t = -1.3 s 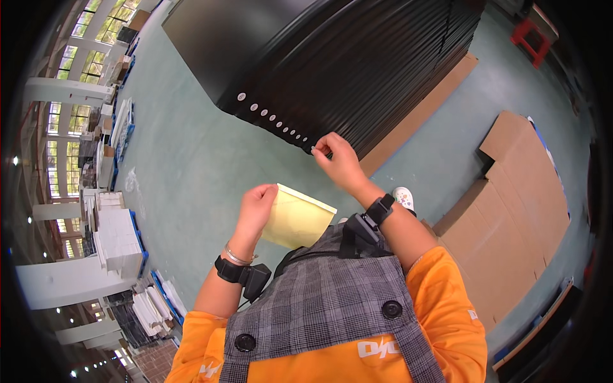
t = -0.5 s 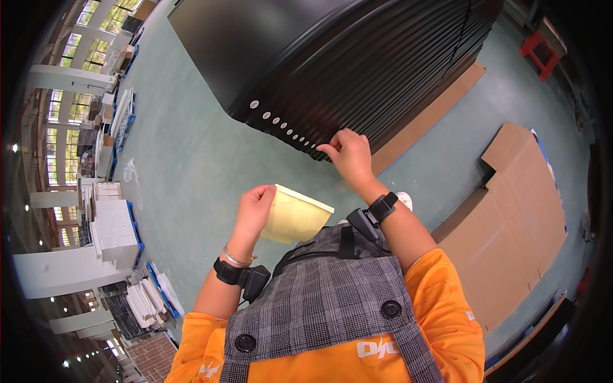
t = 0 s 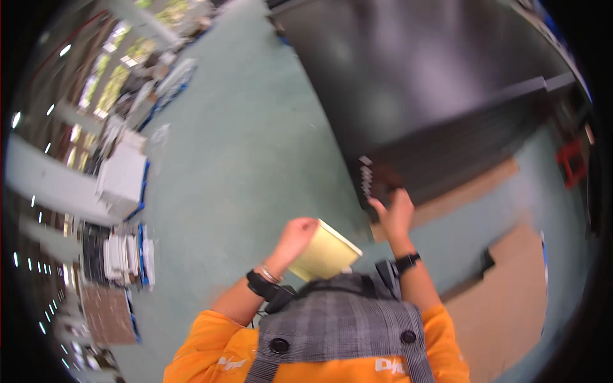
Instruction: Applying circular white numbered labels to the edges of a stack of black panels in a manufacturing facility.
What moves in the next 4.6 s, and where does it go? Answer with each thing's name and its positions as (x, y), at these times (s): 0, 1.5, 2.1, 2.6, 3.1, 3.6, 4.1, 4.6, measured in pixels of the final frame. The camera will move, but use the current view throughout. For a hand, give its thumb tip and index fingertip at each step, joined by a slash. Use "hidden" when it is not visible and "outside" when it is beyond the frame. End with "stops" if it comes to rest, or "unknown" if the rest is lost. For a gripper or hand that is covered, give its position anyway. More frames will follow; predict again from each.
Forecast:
label sheet with yellow backing: (326, 253) (281, 187) (283, 182) (274, 207) (281, 217) (289, 214) (322, 240) (329, 243)
left hand: (318, 222)/(318, 226) (269, 249)/(262, 233) (281, 266)/(285, 220) (279, 245)/(273, 209) (290, 263)/(273, 227) (286, 248)/(276, 224) (287, 237)/(264, 206) (322, 248)/(321, 240)
right hand: (370, 202)/(392, 199) (330, 196)/(328, 200) (346, 198)/(347, 201) (330, 204)/(316, 174) (335, 230)/(318, 203) (342, 228)/(331, 211) (353, 216)/(354, 212) (337, 239)/(338, 230)

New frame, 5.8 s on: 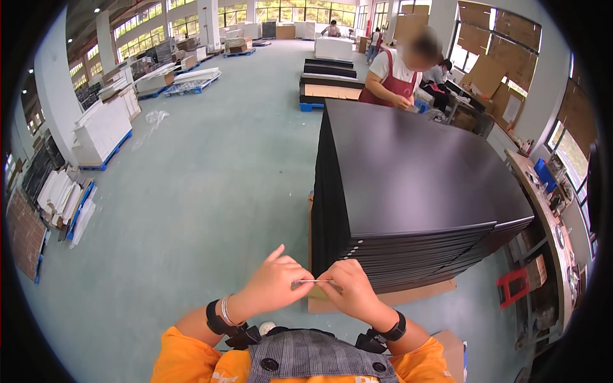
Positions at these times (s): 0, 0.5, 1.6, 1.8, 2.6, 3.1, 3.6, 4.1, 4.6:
label sheet with yellow backing: (316, 283) (311, 287) (300, 296) stops
left hand: (309, 286)/(308, 283) (290, 278)/(288, 277) (297, 285)/(298, 281) (297, 285)/(297, 281) (294, 285)/(295, 281) (295, 283)/(295, 280) (295, 284)/(295, 280) (291, 280)/(291, 277) (292, 287)/(292, 284)
right hand: (319, 284)/(325, 282) (333, 280)/(338, 276) (313, 287)/(318, 282) (316, 286)/(319, 284) (326, 286)/(316, 281) (329, 286)/(317, 280) (330, 286)/(317, 278) (330, 284)/(322, 267) (318, 291)/(316, 288)

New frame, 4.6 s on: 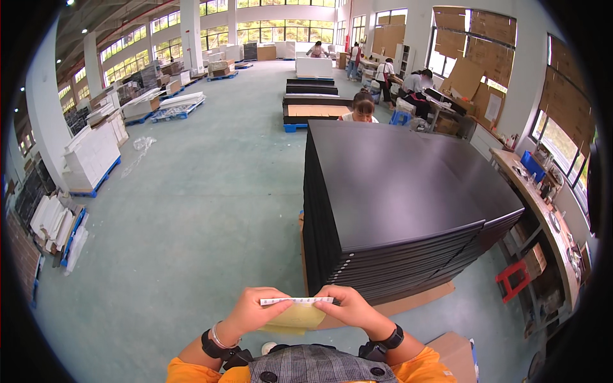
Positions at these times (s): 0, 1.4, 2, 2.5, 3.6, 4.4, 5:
label sheet with yellow backing: (297, 314) (301, 314) (300, 309) (300, 309) (280, 258) (346, 282) (358, 294)
left hand: (290, 303)/(288, 301) (291, 302)/(297, 296) (290, 296)/(290, 294) (288, 296)/(290, 290) (240, 243)/(240, 241) (327, 282)/(332, 277) (342, 298)/(350, 287)
right hand: (315, 305)/(313, 303) (322, 297)/(321, 296) (319, 297)/(318, 295) (317, 295)/(316, 293) (275, 269)/(258, 269) (230, 335)/(222, 344) (235, 333)/(228, 343)

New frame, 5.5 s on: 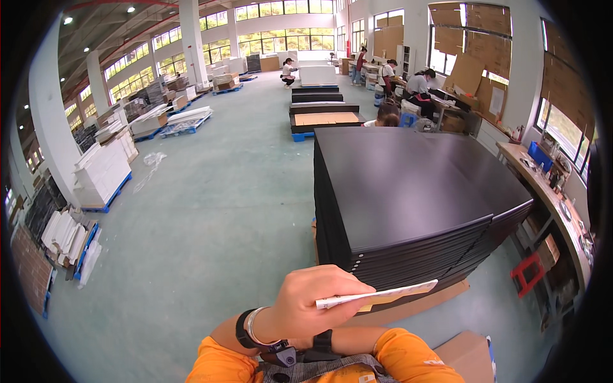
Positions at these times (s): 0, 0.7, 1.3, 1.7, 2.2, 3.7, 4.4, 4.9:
label sheet with yellow backing: (378, 296) (308, 302) (327, 299) (327, 312) (321, 330) (345, 313) (334, 323) (321, 327)
left hand: (363, 302)/(369, 292) (302, 285)/(301, 283) (318, 293)/(315, 292) (323, 296)/(320, 295) (317, 312)/(313, 312) (341, 314)/(341, 312) (329, 325)/(329, 323) (315, 326)/(316, 324)
right hand: (259, 331)/(251, 341) (346, 308)/(345, 311) (359, 296)/(363, 291) (361, 300)/(364, 294) (351, 313)/(353, 308) (363, 287)/(365, 289) (369, 283)/(369, 283) (363, 286)/(363, 286)

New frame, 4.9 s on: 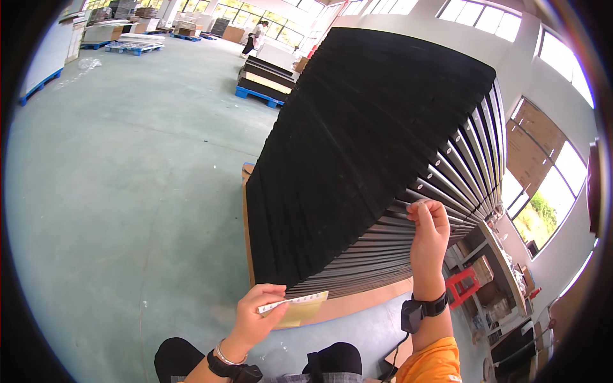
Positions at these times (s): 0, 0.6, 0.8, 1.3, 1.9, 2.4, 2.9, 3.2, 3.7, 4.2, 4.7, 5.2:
label sheet with yellow backing: (299, 308) (281, 296) (282, 304) (301, 309) (279, 305) (329, 309) (328, 299) (327, 293) (326, 284) (339, 286) (269, 280) (260, 269)
left hand: (285, 307)/(286, 302) (265, 298)/(266, 295) (268, 302)/(268, 299) (284, 307)/(286, 302) (262, 289)/(264, 284) (302, 296)/(306, 294) (313, 299)/(318, 295) (332, 306)/(339, 301) (320, 276)/(319, 278) (335, 287)/(334, 283) (337, 287)/(332, 284) (331, 282)/(326, 279)
right hand: (421, 204)/(419, 206) (414, 205)/(413, 207) (413, 205)/(412, 208) (400, 205)/(399, 211) (376, 192)/(380, 200) (363, 189)/(375, 190) (352, 187)/(364, 186) (340, 182)/(355, 180) (356, 291)/(356, 292) outside unknown

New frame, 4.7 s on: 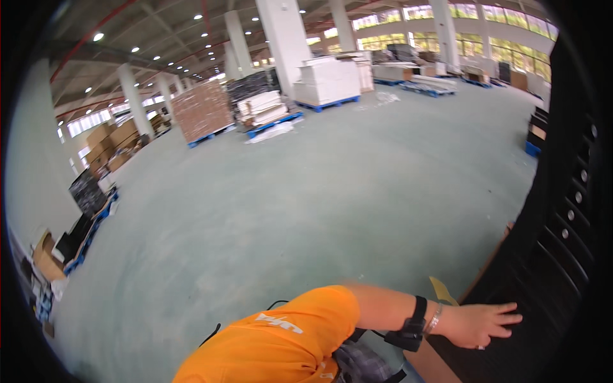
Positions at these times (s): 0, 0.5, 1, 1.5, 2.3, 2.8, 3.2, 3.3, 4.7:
label sheet with yellow backing: (443, 291) (446, 284) (448, 288) (445, 282) (294, 154) (300, 264) (226, 297) (218, 306) hidden
left hand: (478, 346)/(478, 341) (481, 341)/(480, 335) (476, 348)/(474, 341) (465, 364)/(470, 357) (404, 223)/(393, 223) (303, 305)/(335, 303) (221, 271)/(231, 272) (215, 279)/(225, 281) unknown

